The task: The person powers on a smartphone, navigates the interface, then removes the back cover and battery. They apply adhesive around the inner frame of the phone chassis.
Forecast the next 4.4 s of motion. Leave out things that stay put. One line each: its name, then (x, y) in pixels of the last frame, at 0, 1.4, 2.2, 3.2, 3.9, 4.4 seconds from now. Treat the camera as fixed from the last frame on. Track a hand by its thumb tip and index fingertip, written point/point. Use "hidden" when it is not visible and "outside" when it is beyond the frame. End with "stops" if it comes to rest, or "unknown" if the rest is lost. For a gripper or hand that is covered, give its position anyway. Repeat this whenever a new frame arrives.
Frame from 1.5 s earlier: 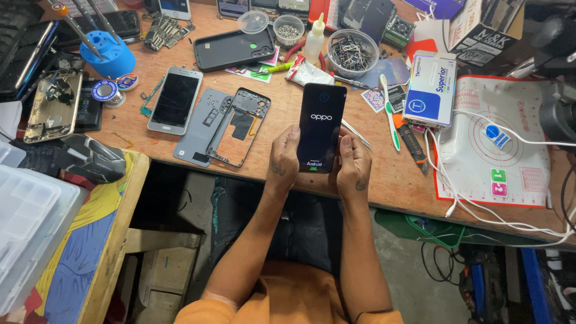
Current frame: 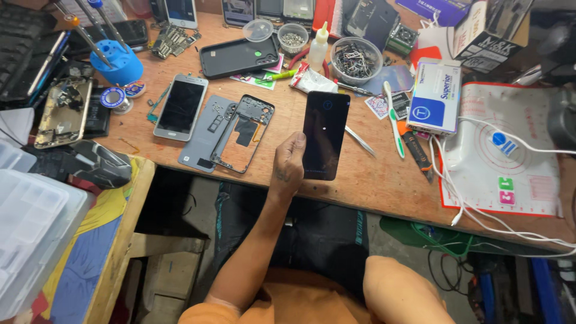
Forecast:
left hand: (301, 131)/(302, 152) (296, 131)/(314, 140) (295, 131)/(308, 148) (300, 131)/(309, 149) (306, 134)/(317, 141) (305, 133)/(318, 136)
right hand: (387, 295)/(386, 273) (329, 147)/(331, 128) (325, 150)/(329, 129) (325, 151)/(329, 129) (326, 151)/(331, 128) (327, 149)/(343, 124)

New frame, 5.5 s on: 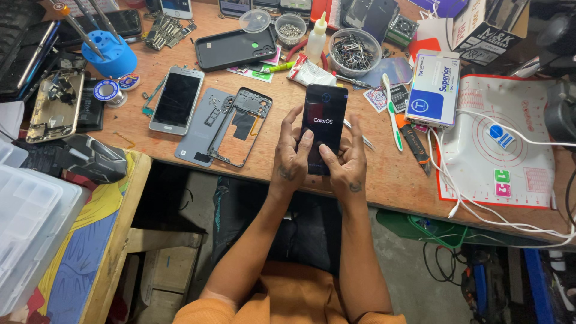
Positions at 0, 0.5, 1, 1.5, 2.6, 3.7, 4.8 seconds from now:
left hand: (309, 133)/(300, 105) (307, 135)/(300, 105) (303, 134)/(300, 105) (302, 134)/(300, 105) (302, 132)/(302, 104) (306, 136)/(303, 105) (303, 138)/(309, 114)
right hand: (322, 149)/(355, 115) (319, 148)/(347, 114) (319, 151)/(357, 116) (319, 151)/(354, 115) (320, 151)/(355, 116) (321, 150)/(350, 118) (317, 154)/(337, 122)

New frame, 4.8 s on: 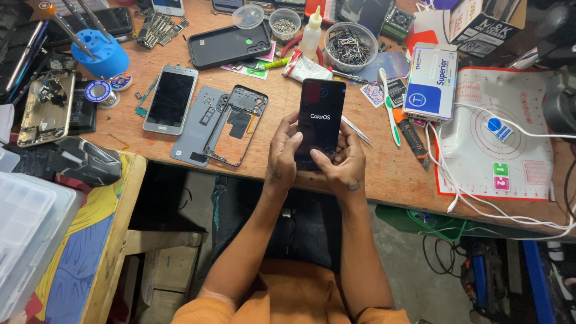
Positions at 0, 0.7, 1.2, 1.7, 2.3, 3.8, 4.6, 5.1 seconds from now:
left hand: (299, 135)/(304, 110) (305, 139)/(302, 110) (305, 134)/(297, 107) (307, 133)/(298, 106) (305, 132)/(296, 105) (307, 133)/(297, 106) (293, 126)/(299, 106) (290, 126)/(298, 106)
right hand: (313, 151)/(332, 118) (319, 147)/(333, 118) (317, 145)/(329, 130) (326, 140)/(330, 131) (312, 151)/(325, 127) (341, 139)/(330, 130) (332, 140)/(330, 133) (338, 138)/(328, 132)

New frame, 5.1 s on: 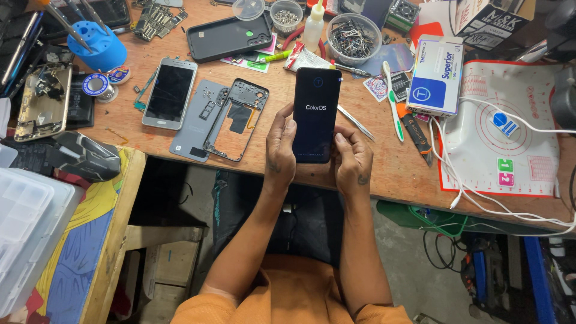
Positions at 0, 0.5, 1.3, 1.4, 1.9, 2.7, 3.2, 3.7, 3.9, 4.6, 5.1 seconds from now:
black OPPO smartphone: (315, 115) (317, 116) (320, 118) (321, 118) (329, 117) (321, 123) (326, 119) (319, 115) (317, 115) (313, 125) (313, 129)
left hand: (290, 121)/(299, 101) (305, 131)/(300, 102) (307, 132)/(302, 103) (308, 132)/(303, 103) (308, 151)/(304, 153) (338, 232)/(336, 248) (294, 115)/(298, 109) (306, 121)/(307, 113) (305, 121)/(305, 113) (305, 128)/(306, 123) (307, 127)/(305, 128)
right hand: (339, 134)/(330, 128) (339, 134)/(335, 125) (326, 138)/(331, 123) (327, 137)/(332, 123) (333, 137)/(339, 123) (327, 144)/(332, 127) (331, 139)/(336, 125) (326, 134)/(331, 120) (324, 134)/(328, 121) (326, 138)/(334, 120) (328, 141)/(337, 120)

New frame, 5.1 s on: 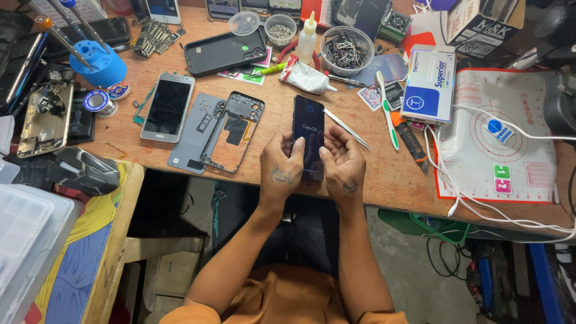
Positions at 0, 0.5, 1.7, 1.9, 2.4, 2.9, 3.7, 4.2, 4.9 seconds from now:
dark phone chassis frame: (233, 131) (233, 131) (233, 131) (233, 131) (233, 131) (233, 131) (228, 127) (257, 115) (258, 120)
left hand: (302, 137)/(300, 137) (298, 144)/(288, 143) (291, 170)/(276, 143) (289, 171)/(278, 145) (277, 135)/(279, 126) (283, 140)/(278, 144) (249, 139)/(219, 107) (269, 112)/(242, 103) (243, 110)/(256, 107)
right hand: (323, 150)/(332, 129) (323, 151)/(336, 126) (326, 127)/(330, 121) (343, 117)/(342, 112) (323, 116)/(324, 116) (323, 121)/(323, 142) (323, 120)/(322, 138) stops

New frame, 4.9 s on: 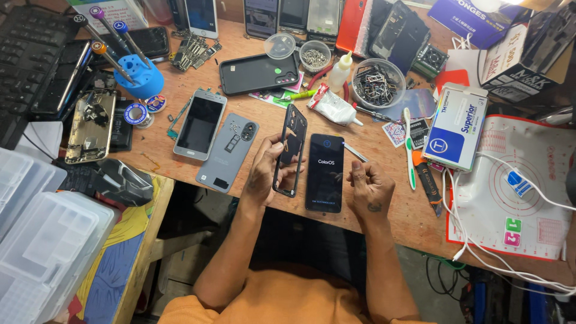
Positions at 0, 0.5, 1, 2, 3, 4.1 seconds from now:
dark phone chassis frame: (291, 150) (287, 150) (284, 145) (293, 146) (262, 143) (262, 149)
left hand: (279, 144)/(289, 136) (269, 144)/(286, 136) (267, 139)/(283, 129) (278, 140)/(293, 131) (279, 148)/(250, 127) (319, 181)/(298, 156)
right hand: (354, 161)/(352, 176) (355, 162)/(351, 176) (350, 162)/(350, 171) (283, 188)/(284, 182) (279, 188)/(284, 185) (337, 181)/(354, 159)

